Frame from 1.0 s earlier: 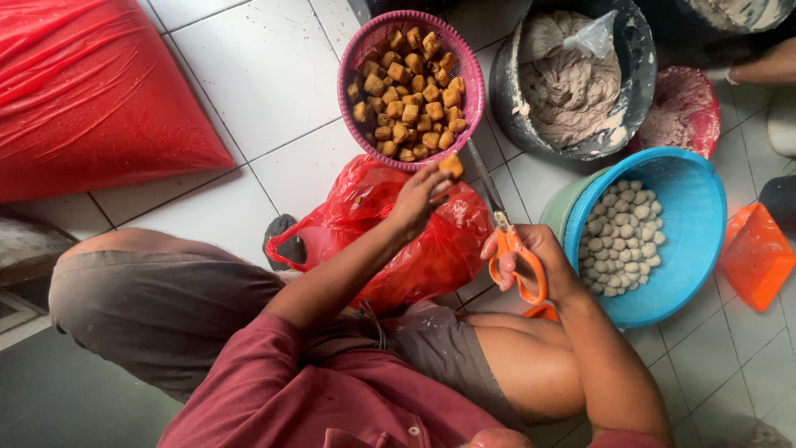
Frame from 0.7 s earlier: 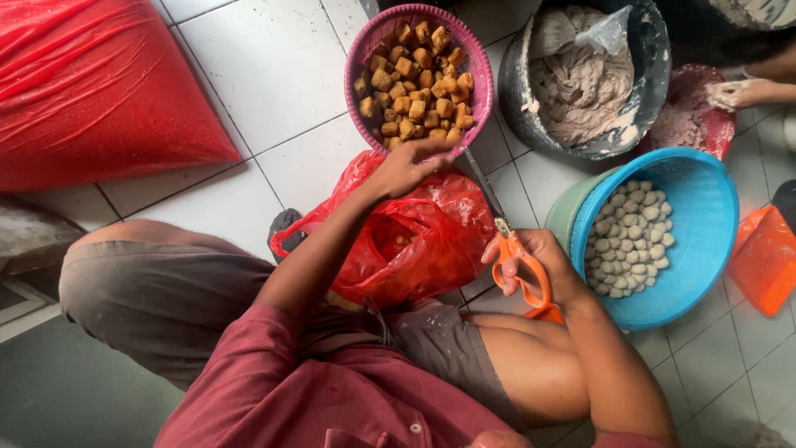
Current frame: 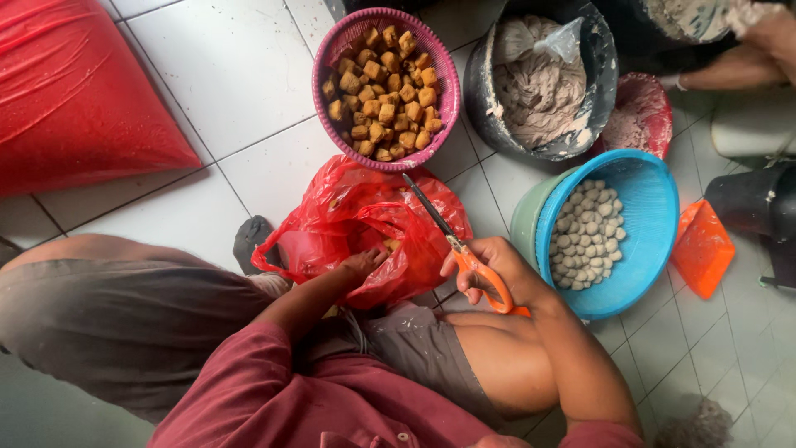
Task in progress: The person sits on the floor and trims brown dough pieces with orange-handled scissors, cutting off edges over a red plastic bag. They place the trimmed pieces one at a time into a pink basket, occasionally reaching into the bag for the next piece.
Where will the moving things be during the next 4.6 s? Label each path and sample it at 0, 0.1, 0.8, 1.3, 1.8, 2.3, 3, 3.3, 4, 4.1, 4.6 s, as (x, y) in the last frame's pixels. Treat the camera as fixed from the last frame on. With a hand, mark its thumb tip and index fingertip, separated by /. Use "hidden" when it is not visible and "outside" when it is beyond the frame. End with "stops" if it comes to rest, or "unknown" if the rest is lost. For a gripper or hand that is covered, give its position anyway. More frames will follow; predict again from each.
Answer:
orange-handled scissors: (456, 245) (455, 246) (458, 253) (489, 230) (470, 243) (494, 217) (469, 237) (477, 237) (481, 217) (481, 219) (481, 225)
brown dough piece: hidden hidden hidden (417, 181) (426, 151) (431, 131) hidden hidden hidden hidden hidden
brown dough piece: hidden hidden hidden (399, 175) (389, 164) (407, 139) (418, 137) (457, 194) hidden hidden hidden
left hand: (381, 264)/(394, 247) (379, 266)/(391, 248) (399, 256)/(394, 250) (424, 186)/(422, 176) (414, 157)/(423, 143) (421, 136)/(426, 134) (405, 138)/(426, 133) (452, 193)/(465, 189) (380, 246)/(375, 253) (378, 264)/(376, 240) (371, 244)/(374, 228)
right hand: (458, 282)/(451, 274) (455, 282)/(450, 276) (457, 289)/(451, 279) (485, 261)/(470, 256) (489, 275)/(447, 268) (491, 251)/(478, 249) (488, 266)/(445, 262) (496, 270)/(452, 263) (486, 251)/(490, 257) (480, 256)/(473, 255) (484, 251)/(471, 257)

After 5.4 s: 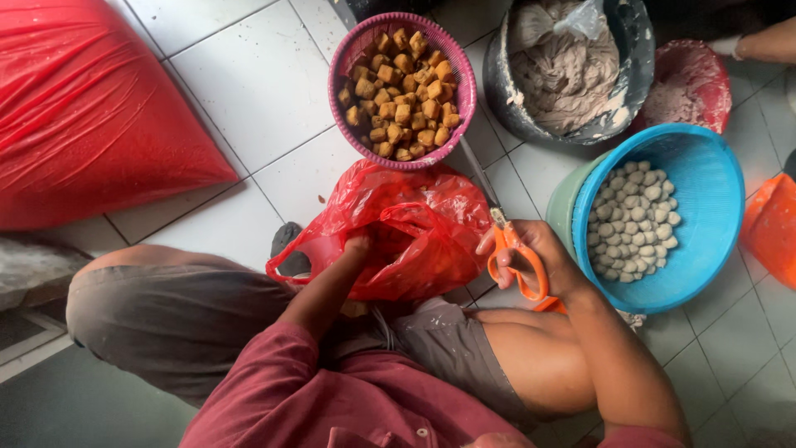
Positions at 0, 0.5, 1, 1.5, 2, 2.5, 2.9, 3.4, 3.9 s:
orange-handled scissors: (499, 219) (499, 229) (480, 240) (482, 236) (498, 218) (476, 231) (486, 212) (505, 203) (488, 210)
brown dough piece: hidden (429, 143) (417, 149) (447, 181) hidden hidden hidden hidden hidden
brown dough piece: hidden hidden hidden hidden (429, 138) (419, 142) (449, 168) hidden hidden
left hand: (389, 253)/(398, 234) (424, 146)/(429, 125) (402, 146)/(407, 130) (437, 187)/(430, 146) (422, 145)/(425, 117) (411, 148)/(408, 130) (448, 173)/(440, 163) (406, 249)/(408, 248) (414, 259)/(408, 249)
right hand: (502, 253)/(486, 251) (519, 265)/(481, 260) (505, 275)/(464, 271) (510, 268)/(465, 266) (501, 250)/(486, 251) (494, 262)/(455, 261) (494, 231)/(483, 246) (506, 235)/(492, 238) (490, 241)/(478, 245)

